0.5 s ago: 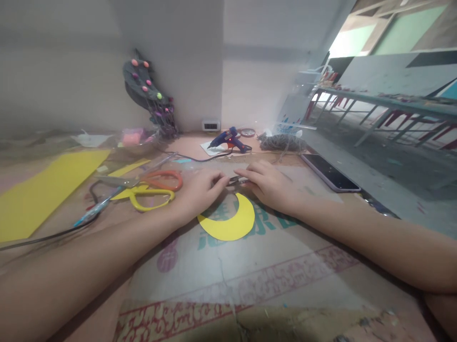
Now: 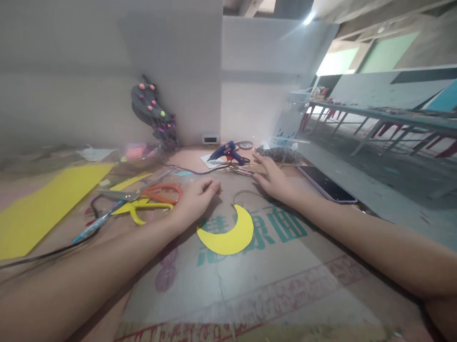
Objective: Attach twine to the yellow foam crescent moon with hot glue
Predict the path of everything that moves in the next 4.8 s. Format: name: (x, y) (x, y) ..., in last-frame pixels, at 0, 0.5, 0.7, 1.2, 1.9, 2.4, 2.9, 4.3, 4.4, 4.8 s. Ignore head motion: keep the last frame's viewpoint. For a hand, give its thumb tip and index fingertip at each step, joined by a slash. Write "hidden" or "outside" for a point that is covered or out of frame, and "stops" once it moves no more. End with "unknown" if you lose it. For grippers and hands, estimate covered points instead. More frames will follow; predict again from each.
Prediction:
yellow foam crescent moon: (236, 240) (236, 240) (236, 240) (236, 240) (236, 240) (236, 240) (236, 240) (239, 244) (237, 233) (235, 203)
strand of twine: (243, 192) (243, 192) (243, 192) (243, 192) (243, 192) (244, 191) hidden (244, 193) (240, 190) (258, 194)
left hand: (221, 181)/(219, 193) (225, 182)/(230, 182) (216, 187)/(223, 186) (215, 186)/(224, 187) (221, 191)/(224, 185) (226, 192)/(224, 198) (250, 215)/(262, 189) (241, 206)/(237, 213) (236, 198)/(232, 204) (232, 188)/(230, 190)
right hand: (253, 172)/(249, 152) (253, 179)/(247, 161) (251, 181)/(243, 168) (249, 183)/(241, 169) (298, 266)/(315, 264) (250, 179)/(259, 197) (249, 184)/(250, 194) (250, 189)/(249, 184) (252, 187)/(252, 185) (243, 203)/(244, 207)

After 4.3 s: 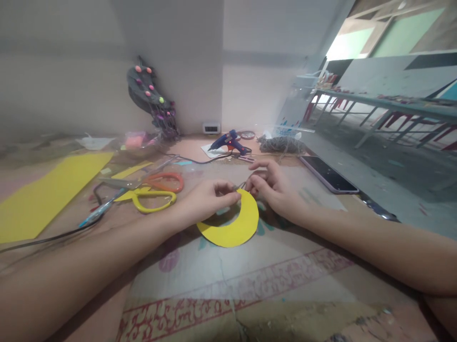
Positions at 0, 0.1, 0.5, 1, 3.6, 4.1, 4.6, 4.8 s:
yellow foam crescent moon: (240, 231) (238, 220) (236, 191) (248, 182) (240, 177) (235, 179) (240, 184) (240, 183)
blue hot glue gun: (229, 141) (229, 141) (229, 141) (229, 141) (229, 141) (229, 141) (228, 138) (235, 125)
strand of twine: (246, 182) (241, 179) (259, 184) (259, 184) (259, 184) (259, 184) hidden hidden
left hand: (242, 195)/(238, 202) (237, 187)/(233, 193) (234, 176)/(231, 178) (249, 196)/(252, 185) (228, 175)/(229, 182) (218, 173)/(218, 181) (226, 176)/(223, 185) (225, 172)/(223, 185)
right hand: (251, 178)/(251, 173) (254, 176)/(254, 174) (244, 192)/(245, 196) (252, 190)/(254, 187) unknown

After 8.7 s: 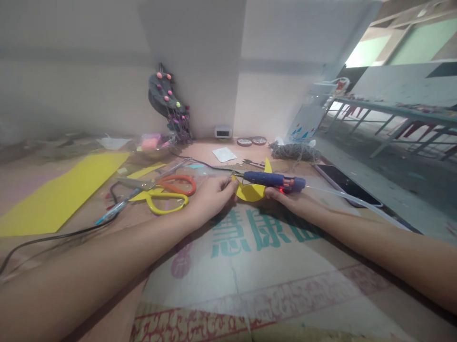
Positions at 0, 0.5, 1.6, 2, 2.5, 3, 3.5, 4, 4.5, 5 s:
yellow foam crescent moon: (253, 193) (255, 192) (255, 186) (254, 179) (254, 176) (251, 173) (247, 170) (257, 192) (263, 196) (265, 204)
blue hot glue gun: (272, 181) (291, 153) (241, 146) stops
strand of twine: hidden hidden hidden (275, 191) (275, 191) (275, 191) (260, 193) (271, 150) (247, 162) (245, 177)
left hand: (240, 181)/(234, 198) (238, 178)/(234, 194) (236, 176)/(233, 190) (234, 173)/(230, 191) (240, 175)/(240, 175) (234, 171)/(231, 191) (231, 171)/(230, 183) (238, 177)/(233, 192) (239, 179)/(235, 195) (243, 184)/(238, 200)
right hand: (263, 188)/(268, 195) (281, 159)/(276, 172) (256, 136)/(254, 139) (272, 153)/(267, 166) (258, 170)/(257, 173) (252, 181)/(252, 186) (262, 180)/(257, 181) (284, 147)/(279, 146) (257, 176)/(250, 157) (248, 184)/(249, 184)

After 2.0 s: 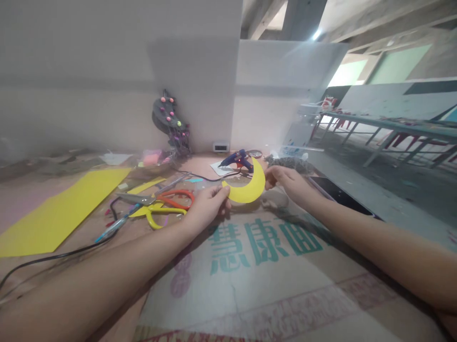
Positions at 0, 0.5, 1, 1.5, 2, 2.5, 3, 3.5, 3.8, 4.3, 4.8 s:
yellow foam crescent moon: (251, 193) (251, 189) (248, 186) (244, 184) (254, 205) (260, 209) (263, 217) (265, 221) (266, 222) (268, 226) (263, 238)
strand of twine: (271, 204) (271, 204) (271, 204) (257, 206) (266, 165) (244, 176) (243, 190) (245, 192) (245, 192) (246, 191) (248, 197)
left hand: (231, 187)/(228, 204) (237, 189)/(238, 188) (232, 186)/(229, 205) (229, 186)/(228, 196) (235, 191)/(231, 206) (237, 193)/(233, 209) (241, 198)/(236, 213) (242, 200)/(235, 215) (243, 201)/(235, 215) (244, 203)/(234, 219) (246, 207)/(242, 219)
right hand: (266, 168)/(263, 180) (254, 184)/(254, 186) (249, 194)/(249, 199) (258, 193)/(253, 195) (277, 162)/(273, 161) (254, 190)/(246, 171) (246, 197)/(246, 198) (249, 192)/(252, 193) (249, 192)/(252, 194) (251, 192)/(245, 186) (249, 193)/(248, 193)

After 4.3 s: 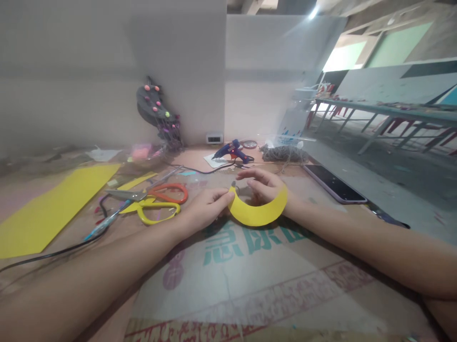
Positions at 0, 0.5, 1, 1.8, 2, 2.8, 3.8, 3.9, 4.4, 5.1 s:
yellow foam crescent moon: (261, 216) (256, 228) (257, 231) (257, 227) (259, 226) (261, 226) (260, 225) (259, 224) (252, 233) (248, 233)
strand of twine: (239, 182) (240, 188) (239, 191) (239, 190) (240, 189) (239, 189) (241, 188) (242, 202) stops
left hand: (236, 194)/(227, 210) (238, 198)/(236, 210) (238, 199)/(234, 207) (238, 196)/(233, 205) (238, 197)/(235, 205) (229, 182)/(231, 190) (238, 195)/(235, 202) (237, 195)/(235, 201) (240, 198)/(240, 201) (238, 198)/(235, 200)
right hand: (244, 183)/(238, 177) (240, 184)/(240, 184) (238, 190)/(241, 190) (239, 190)/(241, 190) (239, 189)/(242, 190) (239, 190)/(241, 191) (244, 179)/(241, 183) (250, 171)/(245, 172) (252, 178)/(250, 173) (264, 171)/(254, 165)

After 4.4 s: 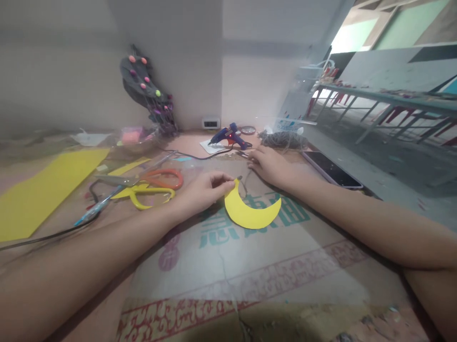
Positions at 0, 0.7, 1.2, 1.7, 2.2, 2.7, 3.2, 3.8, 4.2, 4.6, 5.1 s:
yellow foam crescent moon: (248, 218) (245, 217) (242, 217) (243, 215) (244, 215) (243, 215) (243, 216) (251, 213) (256, 187) (250, 170) (267, 170)
small metal thread snips: (246, 155) (249, 152) (246, 152) (238, 177) (238, 177) (238, 178) (239, 173) (239, 162) stops
left hand: (238, 183)/(237, 187) (235, 184)/(232, 186) (235, 183)/(231, 185) (230, 186)/(229, 188) (229, 187)/(230, 189) (229, 187)/(229, 189) (230, 185)/(230, 188) (235, 179)/(229, 188) (230, 170)/(225, 178) (224, 163)/(220, 170) (223, 170)/(227, 167)
right hand: (250, 165)/(248, 159) (263, 156)/(252, 150) (250, 159)/(242, 149) (245, 172)/(240, 172) (247, 175)/(241, 174) (247, 176)/(243, 177) (246, 171)/(238, 169) (247, 164)/(235, 151) (246, 162)/(241, 173) (251, 168)/(243, 163) (244, 175)/(242, 175)

